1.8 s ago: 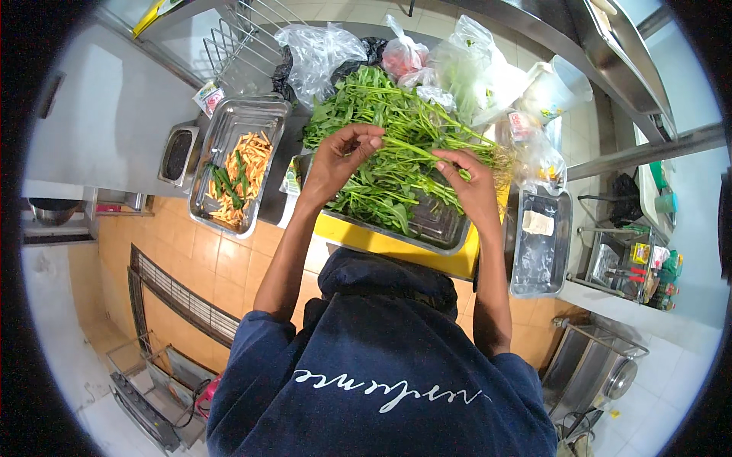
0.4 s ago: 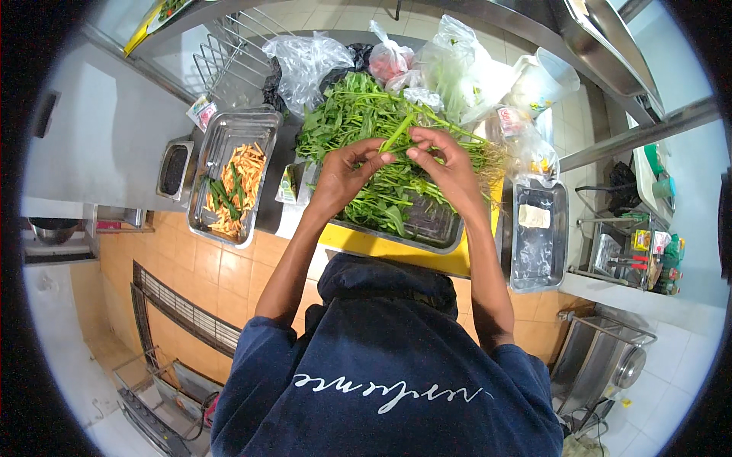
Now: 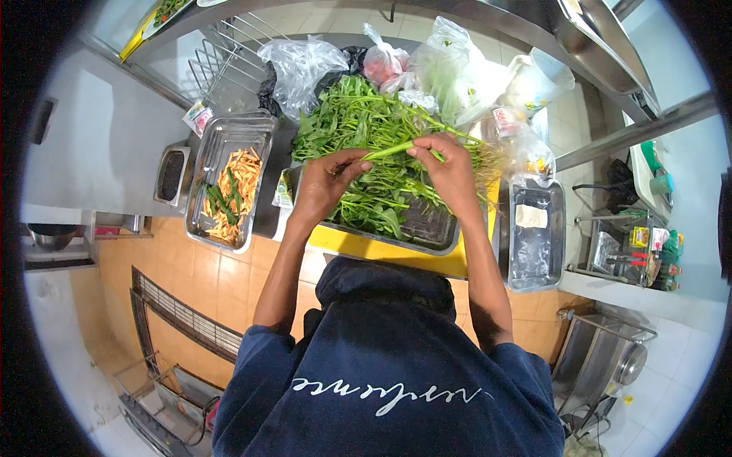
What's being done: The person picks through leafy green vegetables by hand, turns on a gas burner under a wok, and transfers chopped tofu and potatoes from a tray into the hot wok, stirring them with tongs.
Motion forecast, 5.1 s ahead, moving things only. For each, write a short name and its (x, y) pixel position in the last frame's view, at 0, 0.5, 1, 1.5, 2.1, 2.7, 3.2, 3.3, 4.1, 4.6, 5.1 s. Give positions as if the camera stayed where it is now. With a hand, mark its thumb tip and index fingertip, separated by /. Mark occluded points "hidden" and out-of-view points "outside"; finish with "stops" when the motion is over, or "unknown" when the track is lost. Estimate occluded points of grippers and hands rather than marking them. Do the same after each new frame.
water spinach stalk: (380, 153) (339, 133) (343, 122) (342, 127) (406, 143) (390, 152) (390, 153) (392, 153) (384, 164) (383, 165) (389, 158)
left hand: (367, 167)/(365, 157) (333, 151)/(337, 139) (340, 131)/(341, 115) (334, 122)/(335, 112) (353, 156)/(377, 168) (375, 158)/(372, 134) (373, 163)/(375, 150) (369, 160)/(371, 151) (375, 173)/(371, 160) (377, 171)/(374, 161) (381, 159)/(382, 158)
right hand: (414, 150)/(415, 145) (478, 81)/(476, 72) (403, 135)/(399, 128) (393, 160)/(388, 151) (458, 125)/(452, 122) (425, 143)/(423, 139) (425, 146)/(428, 140) (429, 149)/(432, 142) (397, 171)/(396, 161) (394, 170)/(395, 163) (393, 161)/(395, 154)

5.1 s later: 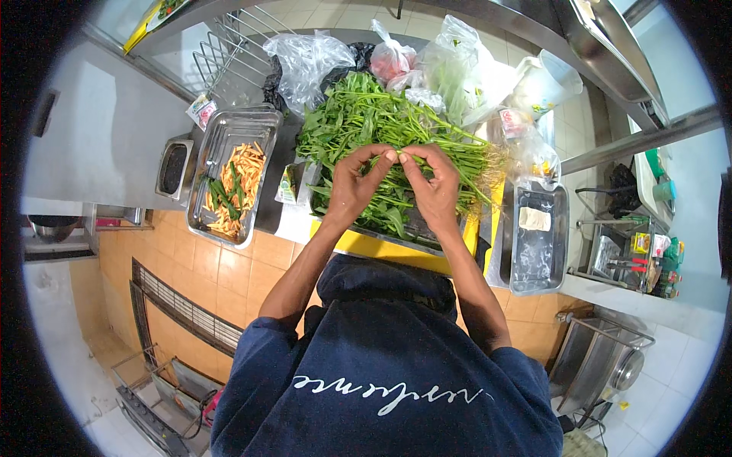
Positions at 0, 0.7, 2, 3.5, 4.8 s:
water spinach stalk: (398, 157) (409, 158) (412, 141) hidden hidden
left hand: (391, 157)/(391, 156) (402, 165)/(399, 157) (324, 129)/(333, 129) (371, 201)/(370, 195) (368, 152)/(368, 148)
right hand: (403, 160)/(405, 153) (419, 164)/(419, 156) (498, 123)/(496, 119) (434, 188)/(434, 175) (476, 134)/(470, 132)

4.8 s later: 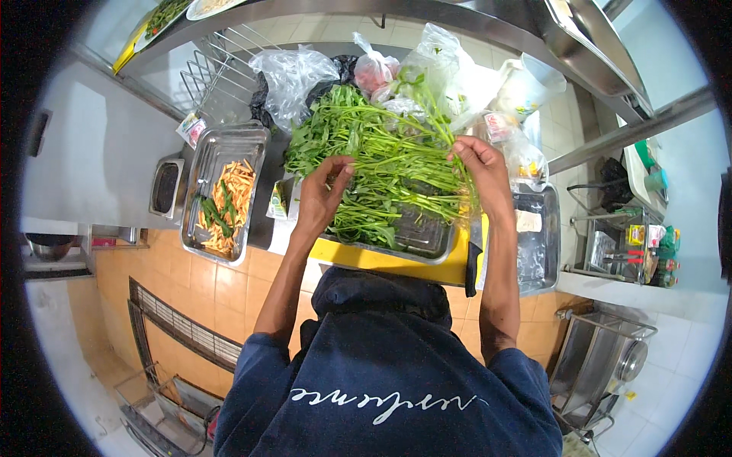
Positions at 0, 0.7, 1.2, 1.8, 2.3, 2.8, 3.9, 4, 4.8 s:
water spinach stalk: (448, 137) (395, 176) (389, 178) (373, 165) (366, 189) (390, 188) (396, 179) (394, 177) (362, 197)
left hand: (351, 170)/(351, 165) (376, 174)/(378, 167) (381, 182)/(380, 170) (366, 170)/(370, 172) (374, 176)/(384, 178) (384, 192)/(385, 185) (391, 184)/(389, 178) (390, 180)/(388, 175) (346, 196)/(347, 188)
right hand: (457, 145)/(451, 143) (418, 178)/(413, 170) (405, 182)/(403, 172) (411, 165)/(404, 143) (405, 181)/(393, 172) (402, 186)/(403, 181) (402, 182)/(402, 177) (400, 179)/(399, 174) (524, 129)/(524, 125)

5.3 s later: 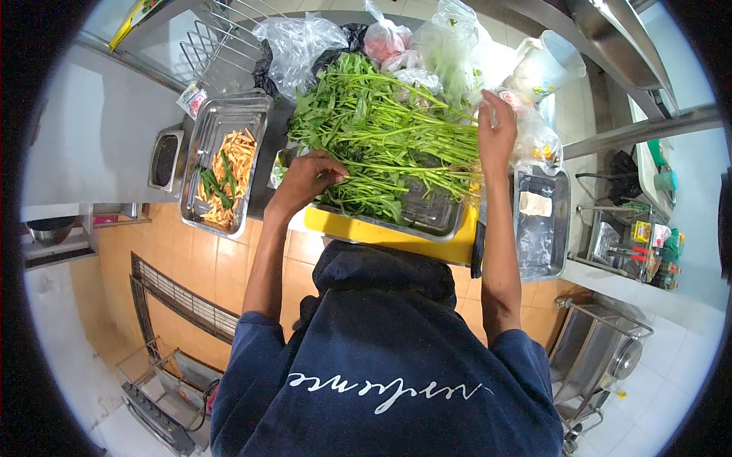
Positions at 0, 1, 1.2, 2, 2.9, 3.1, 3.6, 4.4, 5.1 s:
water spinach stalk: hidden (442, 142) (450, 141) (403, 119) hidden hidden hidden hidden hidden
left hand: (339, 179)/(344, 172) (432, 150)/(435, 132) (433, 147)/(434, 138) (381, 113)/(387, 108) (258, 200)/(261, 189) (235, 239)/(238, 230) (244, 295)/(247, 285) (400, 364)/(404, 351) outside
right hand: (484, 106)/(486, 95) (459, 144)/(451, 131) (468, 149)/(466, 127) (515, 92)/(510, 85) (335, 193)/(339, 181) (309, 224)/(319, 203) (308, 291)/(308, 276) (463, 376)/(461, 364) outside

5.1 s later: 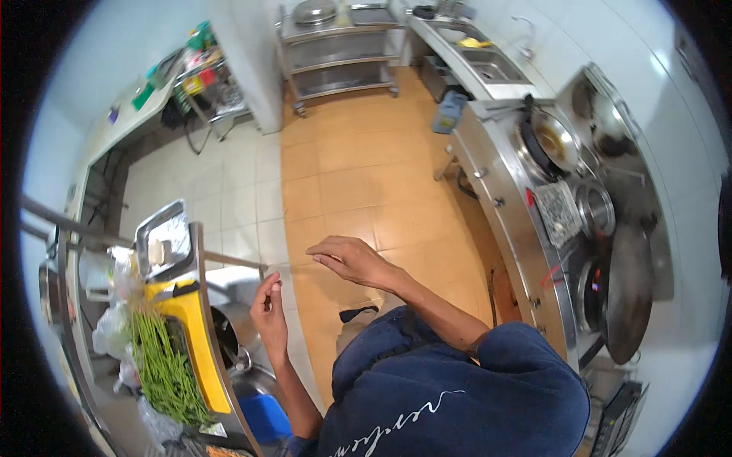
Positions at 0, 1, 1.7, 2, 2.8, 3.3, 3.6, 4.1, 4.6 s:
small metal gas valve knob: (534, 302) (534, 302) (534, 302) (534, 302) (551, 288) stops
metal gas valve lever: (541, 330) (541, 330) (541, 330) (553, 317) stops
left hand: (277, 287)/(276, 276) (583, 346)/(582, 342) (574, 339)/(574, 336) (572, 329)/(572, 318) (577, 329)/(575, 325) stops
right hand: (319, 259)/(313, 253) (581, 357)/(580, 352) (570, 344)/(571, 344) (570, 344)/(573, 344) (573, 346)/(572, 345) stops

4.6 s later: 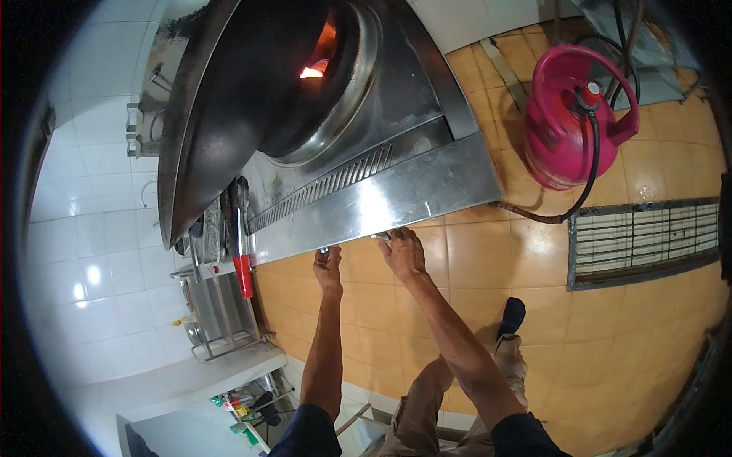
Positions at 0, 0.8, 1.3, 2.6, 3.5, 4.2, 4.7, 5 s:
left hand: (335, 245)/(333, 243) (329, 242)/(327, 243) (330, 242)/(328, 242) (329, 243)/(326, 243) (329, 243)/(326, 241) (319, 251)/(307, 248) (212, 390)/(217, 377) (199, 423)/(201, 414)
right hand: (382, 240)/(392, 236) (373, 235)/(385, 233) (373, 235)/(385, 233) (373, 236)/(385, 233) (374, 237)/(384, 234) (369, 246)/(383, 231) (234, 397)/(239, 386) (185, 422)/(188, 415)

